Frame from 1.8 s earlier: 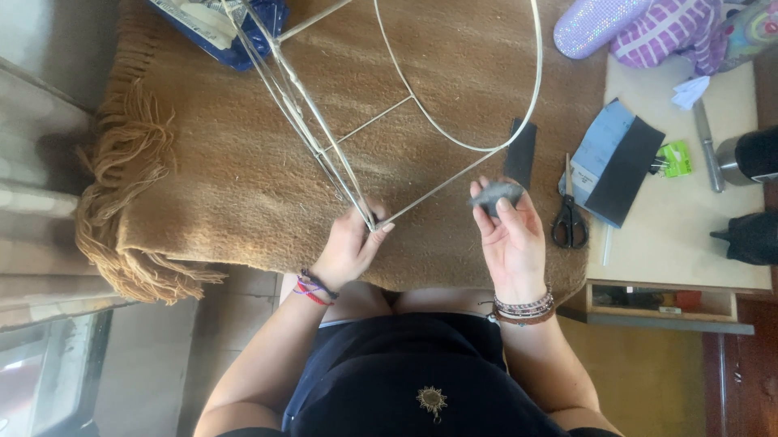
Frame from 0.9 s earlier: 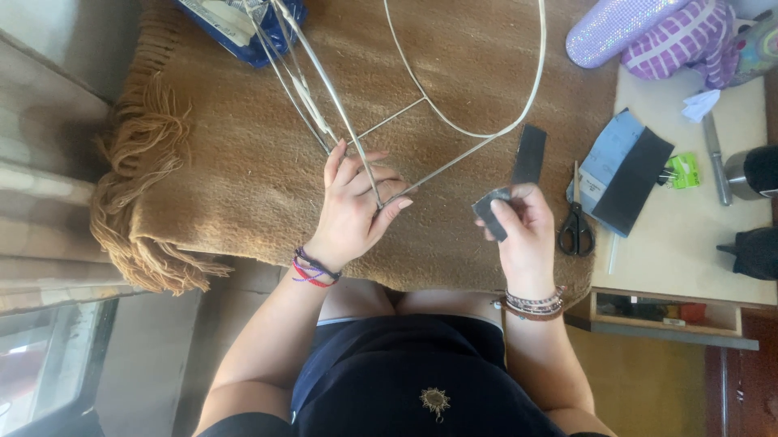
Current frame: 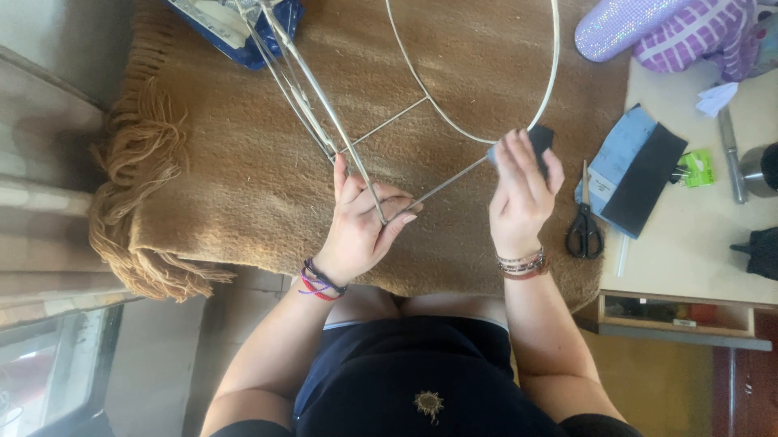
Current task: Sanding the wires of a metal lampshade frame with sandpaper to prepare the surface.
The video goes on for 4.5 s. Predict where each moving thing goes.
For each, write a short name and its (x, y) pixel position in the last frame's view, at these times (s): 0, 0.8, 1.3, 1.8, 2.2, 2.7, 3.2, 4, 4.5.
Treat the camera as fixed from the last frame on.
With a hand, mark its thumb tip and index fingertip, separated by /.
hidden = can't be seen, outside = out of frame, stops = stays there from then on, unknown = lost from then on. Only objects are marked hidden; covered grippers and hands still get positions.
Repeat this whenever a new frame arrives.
white wire lampshade frame: (395, 83) (388, 79) (422, 127) (412, 137) (410, 130) (415, 128) (420, 115) (420, 116) (421, 109)
small folded blue-grey sandpaper piece: (498, 155) (491, 176) (595, 210) (551, 230) hidden hidden hidden hidden hidden
left hand: (414, 214)/(413, 204) (391, 196)/(391, 199) (333, 97)/(295, 120) (476, 272)/(438, 221) (456, 274)/(470, 285) (459, 271)/(469, 287) (462, 261)/(477, 282) (461, 254)/(471, 284) (463, 251)/(474, 281)
right hand: (497, 176)/(488, 154) (499, 195)/(484, 181) (605, 226)/(606, 204) (557, 204)/(547, 193) (500, 248)/(497, 212) (551, 195)/(542, 174) (531, 213)/(512, 187) (518, 208)/(516, 173) (558, 158)/(539, 150)

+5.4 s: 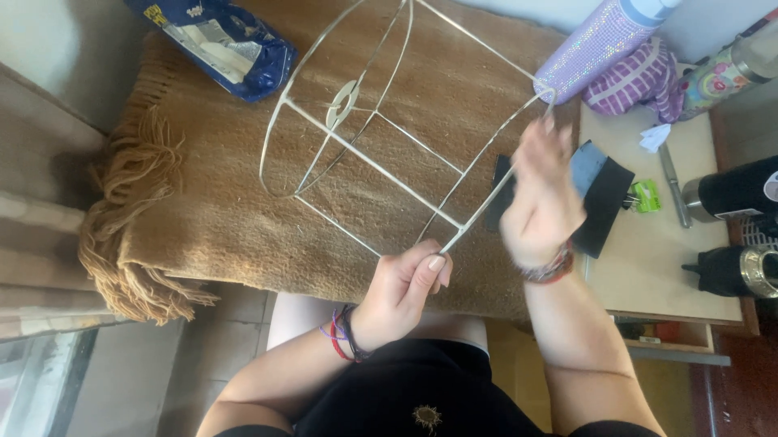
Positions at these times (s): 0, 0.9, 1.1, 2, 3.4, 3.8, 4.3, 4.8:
white wire lampshade frame: (399, 129) (397, 122) (394, 127) (401, 134) (430, 115) (431, 123) (430, 120) (428, 114)
small folded blue-grey sandpaper piece: hidden (572, 210) (550, 223) hidden hidden (568, 152) (512, 171) (466, 186)
left hand: (435, 254)/(446, 285) (418, 251)/(447, 230) (404, 257)/(434, 256) (441, 243)/(456, 256) (438, 243)/(443, 251) (446, 246)/(451, 256) (441, 248)/(447, 256) (438, 251)/(442, 260)
right hand: (511, 182)/(500, 161) (578, 205)/(572, 187) (541, 215)/(534, 203) (483, 215)/(471, 204) (521, 171)/(510, 149) (499, 203)/(486, 193) (487, 216)/(467, 204) (532, 195)/(499, 183)

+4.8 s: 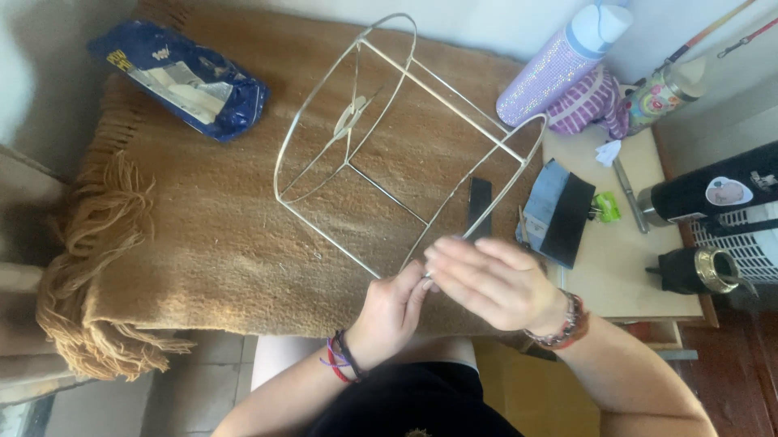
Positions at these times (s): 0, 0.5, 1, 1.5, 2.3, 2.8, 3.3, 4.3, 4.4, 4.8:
white wire lampshade frame: (407, 148) (407, 149) (409, 158) (413, 139) (311, 176) (295, 181) (308, 168) (338, 169) (344, 166) (331, 167)
small folded blue-grey sandpaper piece: (451, 217) (412, 232) (409, 231) (414, 224) (380, 272) (404, 177) (407, 226) (451, 202) (458, 196) (409, 262)
left hand: (427, 281)/(432, 289) (431, 272)/(442, 279) (333, 270)/(330, 260) (413, 258)/(429, 267) (404, 294)/(414, 307) (383, 306)/(400, 309) (394, 301)/(411, 307) (411, 306)/(422, 311) (412, 307)/(424, 311) (412, 294)/(422, 306)
right hand: (513, 220)/(481, 211) (514, 230)/(495, 221) (409, 250)/(424, 226) (416, 222)/(418, 220) (402, 295)/(372, 287) (411, 216)/(392, 201) (459, 253)/(433, 214) (485, 198)/(450, 200) (467, 212)/(453, 203) (461, 188)/(444, 178)

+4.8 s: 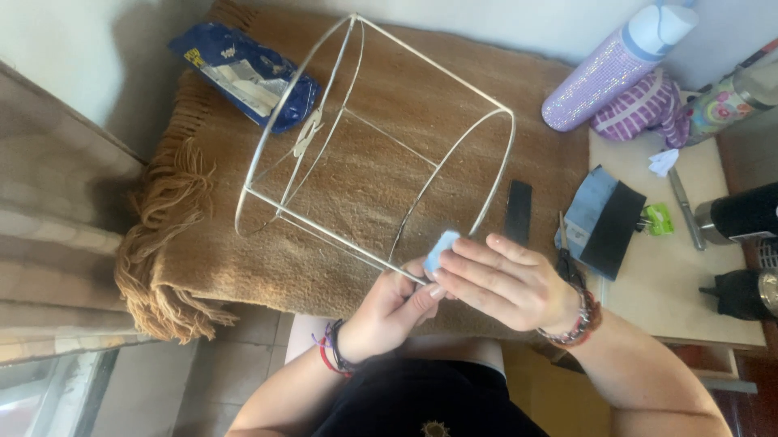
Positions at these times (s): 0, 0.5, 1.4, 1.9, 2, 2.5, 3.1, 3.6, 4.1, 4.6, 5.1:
white wire lampshade frame: (374, 158) (339, 147) (345, 139) (351, 135) (352, 139) (349, 137) (348, 136) (349, 136) (372, 161) (374, 154) (375, 149)
small folded blue-grey sandpaper piece: (442, 254) (447, 131) (430, 193) (432, 206) (452, 163) (444, 173) (447, 152) (456, 133) (479, 205) (445, 230) (533, 194)
left hand: (444, 283)/(452, 296) (397, 271)/(412, 281) (414, 258)/(428, 276) (417, 255)/(427, 275) (419, 253)/(435, 268) (422, 251)/(439, 270) (418, 250)/(437, 266) (409, 272)/(428, 267) (424, 282)/(446, 292) (425, 270)/(445, 275) (386, 285)/(410, 285)
right hand: (499, 184)/(483, 173) (444, 181)/(440, 159) (434, 240)/(410, 225) (429, 232)/(395, 237) (444, 206)/(415, 202) (439, 211)/(421, 209) (442, 191)/(433, 183) (461, 158)/(451, 155) (488, 221)/(478, 209) (450, 243)/(438, 235) (546, 211)/(540, 198)

